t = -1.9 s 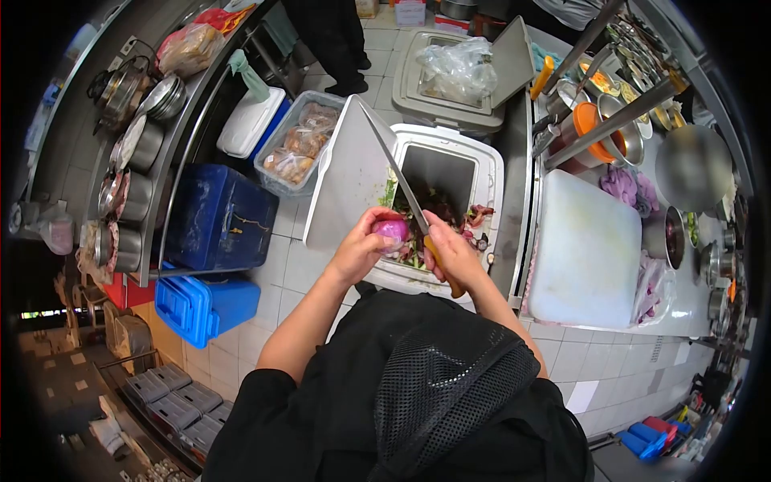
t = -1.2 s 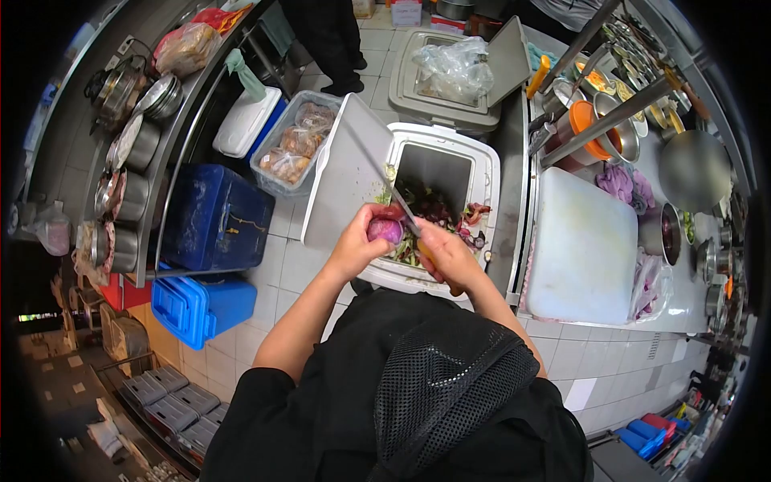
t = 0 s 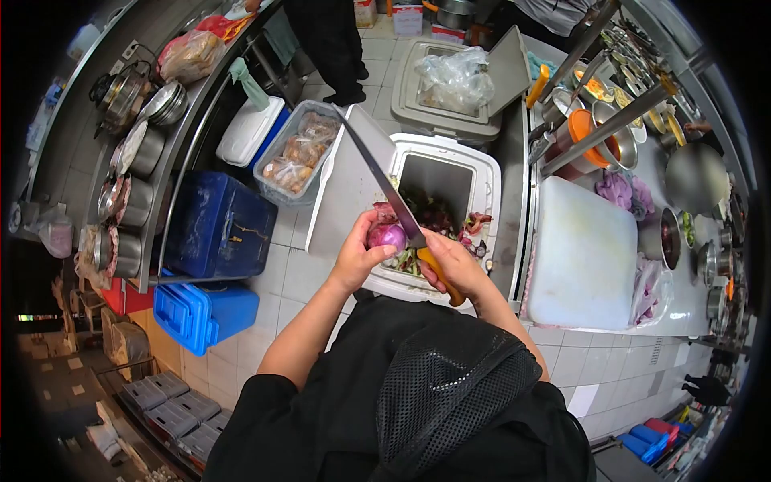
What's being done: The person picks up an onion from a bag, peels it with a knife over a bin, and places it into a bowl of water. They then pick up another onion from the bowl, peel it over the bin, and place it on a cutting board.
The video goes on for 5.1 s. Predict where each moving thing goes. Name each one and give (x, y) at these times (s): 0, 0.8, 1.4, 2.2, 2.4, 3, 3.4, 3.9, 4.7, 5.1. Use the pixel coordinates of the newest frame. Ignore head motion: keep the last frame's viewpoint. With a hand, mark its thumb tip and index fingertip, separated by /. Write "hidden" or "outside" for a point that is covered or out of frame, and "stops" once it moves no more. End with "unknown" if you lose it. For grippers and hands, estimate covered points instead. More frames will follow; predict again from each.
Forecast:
large knife with yellow handle: (399, 207) (400, 201) (379, 212) (364, 226) (370, 220) (364, 232) (399, 227) (403, 212) (423, 208) (419, 225)
peeled purple onion: (387, 236) (387, 230) (389, 232) (383, 233) (379, 235) (388, 237) (390, 246) (390, 232) (396, 232) (402, 227)
left hand: (393, 243)/(389, 209) (375, 223)/(389, 211) (397, 235)/(395, 209) (384, 240)/(386, 214) (382, 240)/(387, 215) (388, 242)/(390, 221) (394, 251)/(399, 225) (392, 244)/(392, 213) (402, 247)/(395, 210) (407, 235)/(394, 210)
right hand: (428, 233)/(408, 224) (427, 224)/(406, 217) (413, 248)/(409, 219) (397, 259)/(398, 221) (403, 252)/(399, 223) (402, 261)/(406, 221) (416, 248)/(411, 229) (426, 243)/(429, 219) (435, 221)/(429, 211) (430, 241)/(420, 221)

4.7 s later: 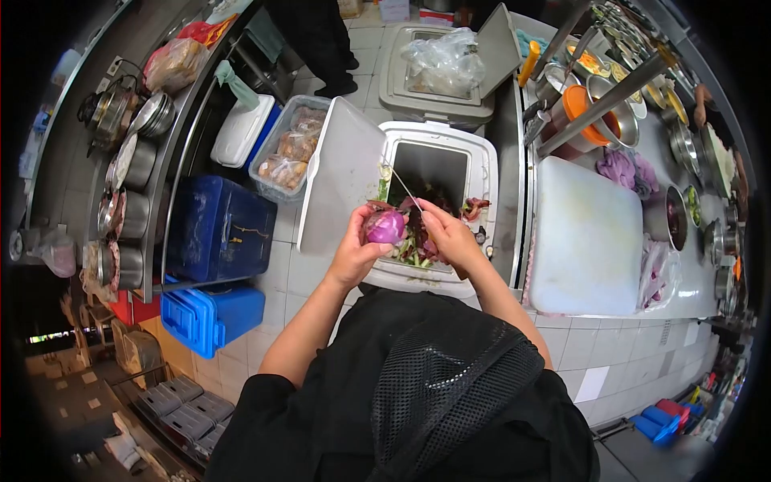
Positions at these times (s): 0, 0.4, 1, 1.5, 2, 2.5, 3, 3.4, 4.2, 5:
large knife with yellow handle: (412, 199) (407, 218) (416, 194) (415, 205) (446, 196) (432, 196) (373, 239) (396, 247) (367, 236) (377, 238)
peeled purple onion: (384, 227) (391, 221) (389, 234) (402, 241) (416, 224) (391, 220) (374, 222) (371, 222) (381, 226) (377, 243)
left hand: (390, 242)/(382, 204) (396, 228)/(382, 204) (383, 243)/(393, 214) (388, 208)/(399, 216) (424, 237)/(414, 199) (378, 221)/(396, 200) (362, 195)/(383, 203) (359, 200)/(377, 209) (369, 207)/(381, 209) (350, 208)/(372, 215)
right hand: (425, 212)/(420, 201) (419, 234)/(409, 214) (434, 216)/(431, 203) (423, 226)/(419, 210) (434, 217)/(433, 201) (440, 233)/(449, 197) (408, 269)/(411, 229) (426, 275)/(431, 238) (406, 264)/(410, 226) (405, 264)/(405, 238)

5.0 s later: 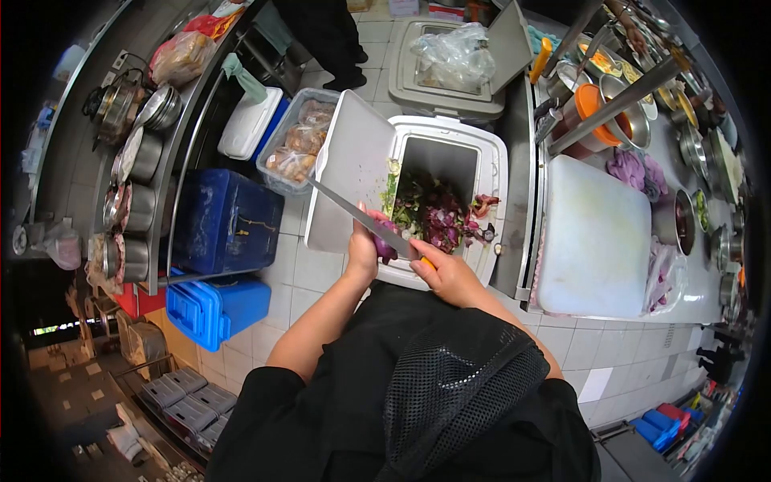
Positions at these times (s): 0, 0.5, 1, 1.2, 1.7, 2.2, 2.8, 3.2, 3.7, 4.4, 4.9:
large knife with yellow handle: (385, 234) (366, 238) (405, 216) (360, 231) (397, 199) (390, 195) (378, 229) (364, 231) (398, 214) (402, 217) (404, 226)
peeled purple onion: (385, 239) (384, 225) (376, 225) (377, 220) (380, 226) (382, 226) (382, 229) (384, 223) (378, 227) stops
left hand: (359, 203)/(381, 211) (368, 204)/(384, 216) (354, 204)/(372, 202) (354, 202)/(371, 198) (359, 206)/(376, 201) (367, 204)/(387, 212) (363, 205)/(379, 206) (369, 206)/(385, 203) (357, 205)/(382, 205) (362, 208)/(381, 203) (359, 209)/(378, 212)
right hand: (414, 261)/(414, 235) (397, 268)/(404, 228) (426, 247)/(431, 224) (397, 260)/(399, 222) (405, 227)/(404, 210) (400, 240)/(414, 195) (410, 260)/(418, 218) (400, 261)/(407, 218) (423, 245)/(431, 214) (430, 247)/(438, 220) (426, 256)/(436, 224)

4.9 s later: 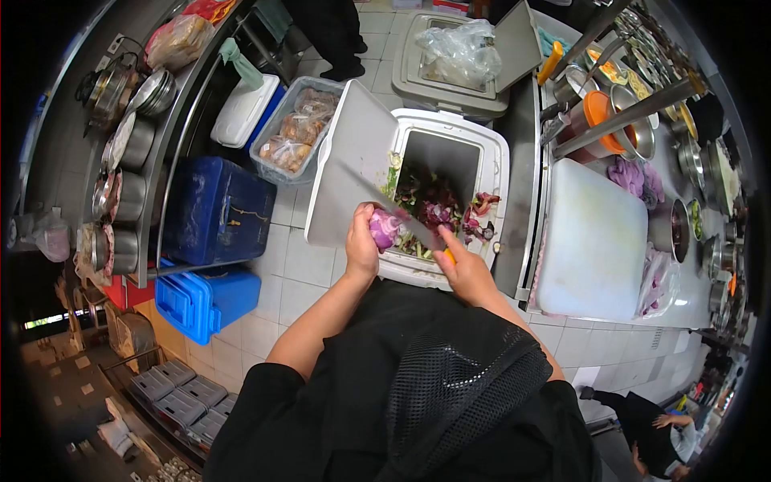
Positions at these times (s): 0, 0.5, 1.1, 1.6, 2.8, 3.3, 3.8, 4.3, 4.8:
large knife with yellow handle: (410, 223) (410, 216) (367, 229) (396, 218) (367, 220) (396, 218) (403, 228) (413, 216) (428, 212)
peeled purple onion: (383, 228) (378, 223) (388, 221) (386, 219) (380, 213) (380, 217) (376, 220) (372, 221) (421, 209)
left hand: (364, 204)/(384, 208) (359, 202)/(376, 195) (370, 197)/(387, 200) (366, 198)/(390, 200) (358, 195)/(375, 196) (360, 195)/(375, 192) (354, 197)/(369, 196) (349, 199)/(365, 195) (430, 186)/(427, 178)
right hand: (431, 254)/(442, 222) (433, 250)/(442, 220) (403, 258)/(408, 215) (423, 245)/(433, 209) (402, 250)/(415, 211) (421, 240)/(432, 206) (419, 251)/(433, 216) (427, 241)/(436, 213) (442, 250)/(471, 205)

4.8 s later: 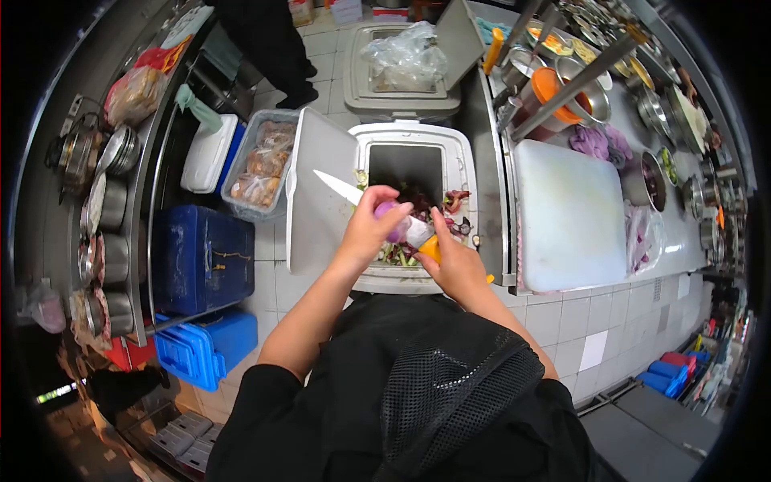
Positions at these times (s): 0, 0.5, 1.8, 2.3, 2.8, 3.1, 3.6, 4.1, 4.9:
large knife with yellow handle: (400, 222) (528, 228) (566, 222) stops
peeled purple onion: (392, 221) (410, 167) (664, 264) (656, 253) (649, 244) (649, 244) (649, 244) (649, 244) hidden
dark red unpeeled onion: hidden hidden hidden hidden hidden hidden hidden (650, 172) (540, 158)
left hand: (395, 197)/(392, 190) (412, 136)/(416, 138) (672, 266)/(667, 259) (661, 241)/(657, 224) (660, 184)/(657, 171) (644, 179)/(639, 157) (650, 168)/(639, 166) (651, 180)/(650, 166) (543, 143)/(529, 137)
right hand: (420, 255)/(439, 207) (541, 257)/(562, 222) (657, 282)/(658, 273) (681, 244)/(679, 244) (677, 256)/(669, 250) (671, 272)/(664, 267) (680, 260)/(674, 254) (685, 240)/(681, 234) (644, 234)/(639, 225)

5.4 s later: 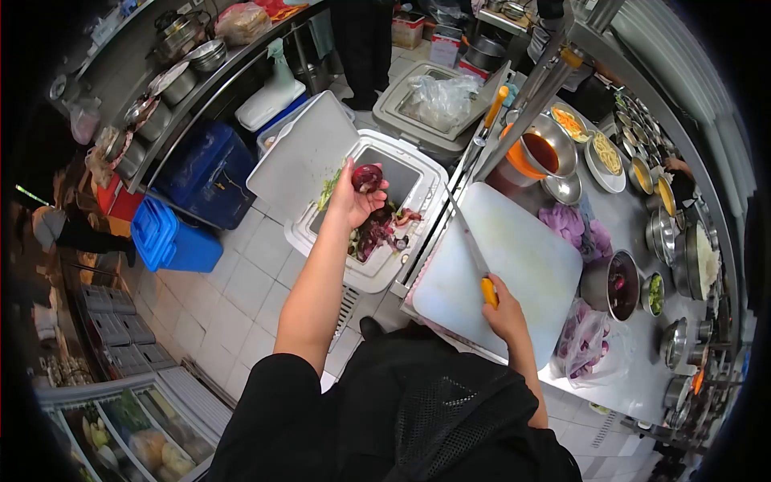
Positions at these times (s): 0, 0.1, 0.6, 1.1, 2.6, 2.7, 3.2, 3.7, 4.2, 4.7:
large knife with yellow handle: (478, 259) (473, 253) (424, 222) (361, 213) (379, 186) (367, 187) (360, 188) (346, 187) (358, 184) (351, 185)
dark red unpeeled onion: (366, 178) (368, 178) (370, 186) (337, 170) (328, 198) (333, 194) (337, 194) (333, 194) (324, 196) (326, 188)
left hand: (349, 155)/(381, 167) (348, 157)/(382, 170) (353, 165)/(378, 169) (323, 149)/(344, 160) (324, 180)/(336, 187) (330, 183)/(339, 183) (337, 186)/(345, 184) (337, 190)/(336, 182) (315, 182)/(326, 182) (312, 171)/(333, 176)
right hand: (487, 302)/(494, 273) (482, 298)/(487, 270) (443, 265)/(443, 243) (377, 244)/(384, 227) (387, 189)/(380, 201) (374, 192)/(375, 190) (361, 204)/(373, 191) (357, 194)/(355, 189) (361, 196)/(366, 185) (361, 202)/(367, 193)

